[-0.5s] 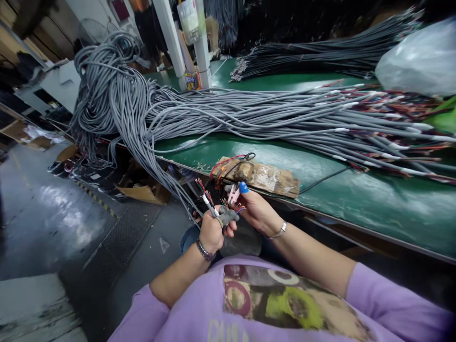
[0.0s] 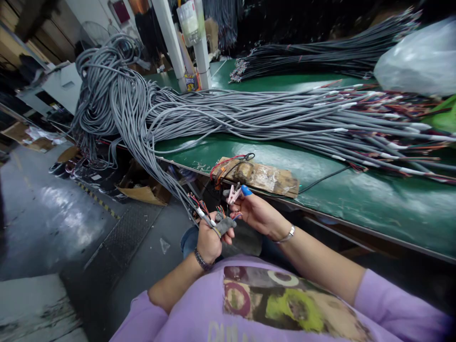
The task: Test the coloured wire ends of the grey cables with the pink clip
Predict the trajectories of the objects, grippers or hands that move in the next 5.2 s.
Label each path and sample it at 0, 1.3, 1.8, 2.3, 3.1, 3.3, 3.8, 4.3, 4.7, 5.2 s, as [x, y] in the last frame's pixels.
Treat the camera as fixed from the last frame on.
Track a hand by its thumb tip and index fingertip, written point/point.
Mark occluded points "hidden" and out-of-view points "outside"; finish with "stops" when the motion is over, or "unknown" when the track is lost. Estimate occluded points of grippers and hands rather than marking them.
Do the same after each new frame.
bunch of grey cables with coloured wire ends: [204, 216] [205, 207] [202, 214] [209, 218] [201, 207] [204, 206] [205, 207] [209, 218] [204, 215] [201, 216]

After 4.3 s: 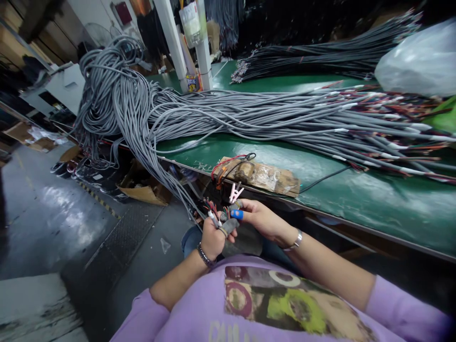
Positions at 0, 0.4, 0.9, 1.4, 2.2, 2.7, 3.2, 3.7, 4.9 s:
bunch of grey cables with coloured wire ends: [210, 217] [205, 214] [202, 215] [203, 207] [206, 206] [201, 209] [205, 205] [206, 214] [203, 214]
left hand: [237, 219]/[233, 227] [231, 216]/[229, 223] [227, 214]/[227, 220] [232, 210]/[232, 217] [234, 211]/[232, 218] [230, 210]/[230, 216] [232, 209]/[230, 215] [231, 215]/[229, 222] [228, 213]/[227, 222]
right hand: [232, 214]/[233, 216] [239, 210]/[235, 212] [236, 213]/[240, 215] [242, 186]/[232, 199] [246, 181]/[231, 193] [244, 186]/[236, 198] [242, 182]/[233, 192] [237, 210]/[236, 213] [230, 212]/[234, 214]

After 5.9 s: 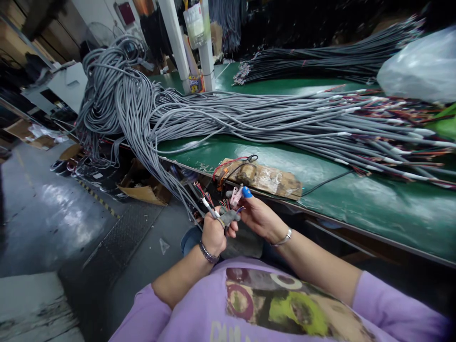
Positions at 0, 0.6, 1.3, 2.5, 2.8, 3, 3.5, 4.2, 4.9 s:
bunch of grey cables with coloured wire ends: [208, 206] [216, 219] [205, 210] [203, 211] [208, 210] [208, 211] [202, 215] [203, 234] [208, 221]
left hand: [234, 211]/[233, 218] [241, 224]/[237, 230] [232, 212]/[232, 218] [228, 208]/[226, 215] [231, 208]/[227, 216] [231, 209]/[228, 217] [225, 210]/[232, 217] [240, 243]/[238, 250] [226, 221]/[232, 230]

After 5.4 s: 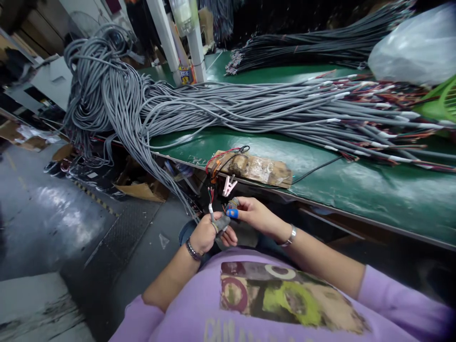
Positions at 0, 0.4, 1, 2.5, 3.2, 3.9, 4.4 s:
bunch of grey cables with coloured wire ends: [211, 213] [208, 209] [202, 206] [205, 211] [207, 212] [204, 212] [206, 201]
left hand: [231, 217]/[229, 226] [228, 212]/[225, 218] [221, 208]/[221, 215] [223, 211]/[222, 225] [225, 214]/[224, 227] [223, 214]/[220, 227] [225, 210]/[224, 217]
right hand: [226, 215]/[232, 214] [228, 210]/[233, 211] [231, 208]/[238, 212] [225, 211]/[229, 213] [223, 210]/[226, 212] [225, 206]/[227, 209] [235, 180]/[228, 193]

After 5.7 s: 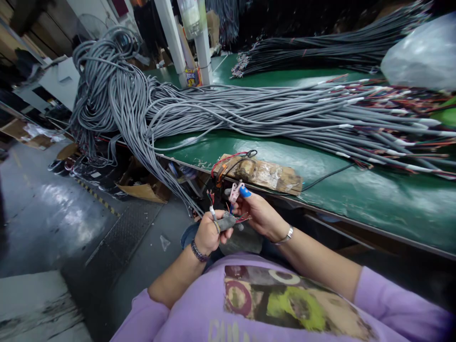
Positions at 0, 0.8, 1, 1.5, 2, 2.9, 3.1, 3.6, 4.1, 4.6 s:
bunch of grey cables with coloured wire ends: [212, 212] [214, 208] [214, 212] [211, 209] [214, 208] [212, 212] [214, 211] [212, 213] [216, 225] [212, 223]
right hand: [240, 187]/[233, 195] [245, 181]/[233, 191] [242, 183]/[233, 192] [242, 185]/[233, 195] [242, 183]/[234, 191] [244, 185]/[236, 197] [243, 182]/[233, 193] [242, 187]/[235, 194] [237, 221]/[242, 221] [238, 200]/[240, 205]

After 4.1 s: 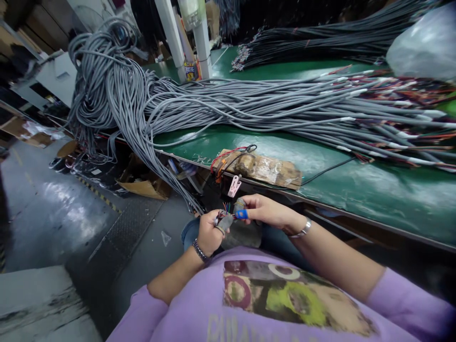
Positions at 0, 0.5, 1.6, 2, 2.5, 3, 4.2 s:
bunch of grey cables with coloured wire ends: [215, 219] [211, 217] [216, 210] [214, 216] [224, 215] [218, 213] [206, 208]
left hand: [234, 217]/[229, 227] [230, 216]/[227, 228] [231, 206]/[232, 216] [231, 210]/[231, 220] [245, 221]/[240, 232] [236, 212]/[232, 222] [229, 209]/[231, 217]
right hand: [236, 215]/[241, 215] [237, 194]/[239, 200] [242, 175]/[232, 186] [243, 187]/[234, 196] [230, 213]/[233, 215] [233, 209]/[236, 211] [243, 180]/[234, 192]

